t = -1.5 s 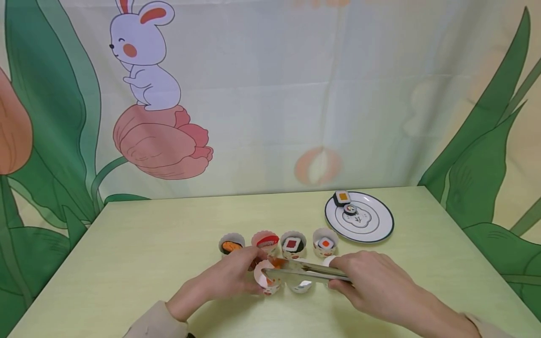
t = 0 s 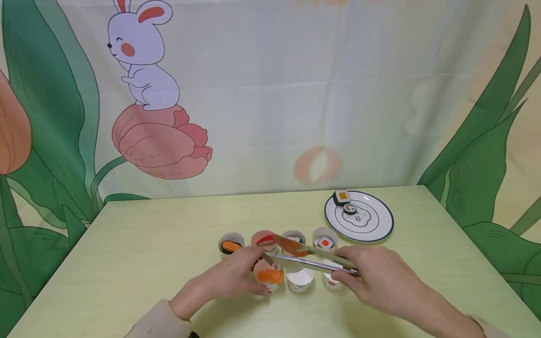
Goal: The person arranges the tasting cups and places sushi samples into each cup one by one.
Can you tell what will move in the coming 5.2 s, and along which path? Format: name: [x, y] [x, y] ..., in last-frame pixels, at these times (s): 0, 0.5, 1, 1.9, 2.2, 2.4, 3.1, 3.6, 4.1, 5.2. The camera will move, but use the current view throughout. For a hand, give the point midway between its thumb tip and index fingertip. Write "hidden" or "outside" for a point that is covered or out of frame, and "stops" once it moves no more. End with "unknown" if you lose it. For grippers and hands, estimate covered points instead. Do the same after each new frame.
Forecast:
metal serving tongs: [317, 258] [328, 250] [335, 245] [348, 233] [351, 230] [353, 228] [356, 220] [361, 214] [367, 208] [370, 212]
left hand: [267, 262] [262, 263] [260, 264] [262, 261] [265, 266] [266, 269] [279, 259] [286, 260] [290, 262] [290, 263]
right hand: [318, 259] [329, 254] [335, 247] [346, 237] [348, 235] [349, 233] [352, 224] [355, 217] [361, 213] [369, 221]

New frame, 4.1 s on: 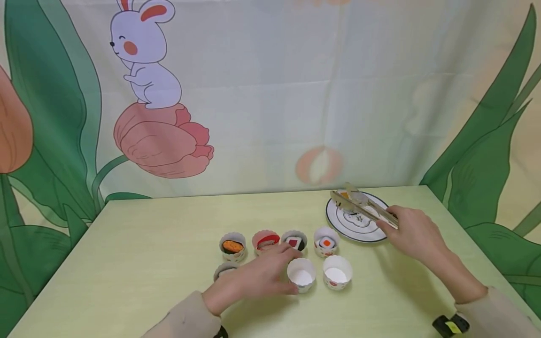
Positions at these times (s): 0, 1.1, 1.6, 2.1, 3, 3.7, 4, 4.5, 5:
metal serving tongs: [369, 208] [372, 212] [372, 213] [372, 214] [367, 220] [362, 229] [359, 234] [355, 245] [351, 256]
small round sushi roll: [352, 209] [352, 209] [352, 209] [350, 210] [343, 211] [334, 215] [330, 219] [323, 229] [317, 240]
right hand: [363, 213] [371, 221] [371, 222] [372, 223] [365, 225] [359, 234] [357, 238] [353, 246] [352, 256]

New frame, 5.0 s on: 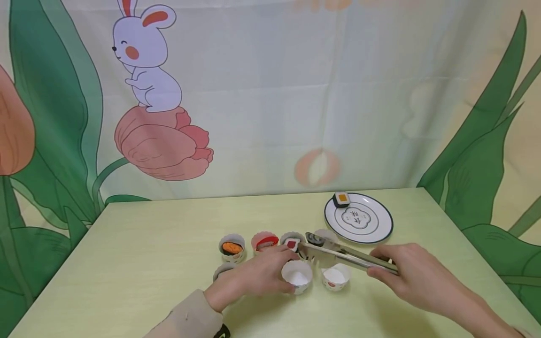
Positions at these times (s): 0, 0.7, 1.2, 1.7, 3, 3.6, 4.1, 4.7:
metal serving tongs: [348, 256] [341, 268] [338, 268] [345, 262] [363, 231] [367, 222] [372, 214] [368, 210]
small round sushi roll: [314, 240] [307, 253] [297, 280] [296, 281] [297, 282] [297, 280] hidden hidden
left hand: [288, 264] [287, 265] [288, 264] [287, 264] [293, 263] [301, 261] [309, 260] [315, 260]
right hand: [350, 257] [344, 267] [342, 267] [348, 261] [362, 236] [365, 228] [368, 222] [364, 218]

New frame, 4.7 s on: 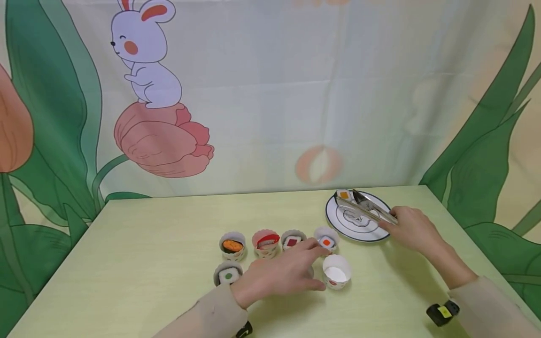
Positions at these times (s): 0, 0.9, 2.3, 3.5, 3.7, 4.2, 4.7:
metal serving tongs: [370, 208] [366, 207] [371, 221] [379, 236] [382, 239] [389, 249] [395, 258]
square sushi roll with orange center: [343, 196] [342, 197] [343, 208] [344, 221] [343, 224] [345, 232] [346, 244]
right hand: [366, 216] [363, 214] [370, 228] [379, 239] [381, 242] [387, 250] [391, 257]

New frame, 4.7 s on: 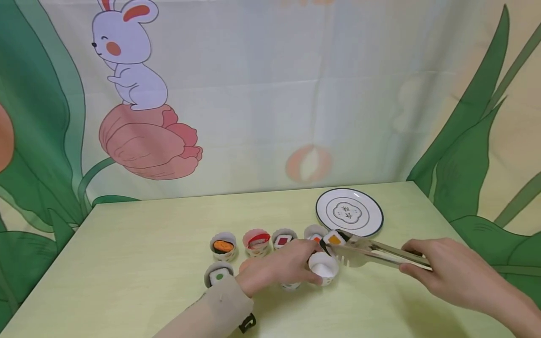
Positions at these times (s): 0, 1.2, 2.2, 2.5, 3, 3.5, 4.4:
metal serving tongs: [382, 253] [377, 266] [380, 255] [386, 253] [404, 242] [422, 236] [438, 238]
square sushi roll with orange center: [334, 241] [327, 257] [324, 265] stops
left hand: [310, 258] [310, 259] [311, 259] [310, 257] [303, 252] [292, 245] [275, 246]
right hand: [378, 253] [372, 265] [377, 256] [382, 254] [399, 244] [415, 236] [431, 239]

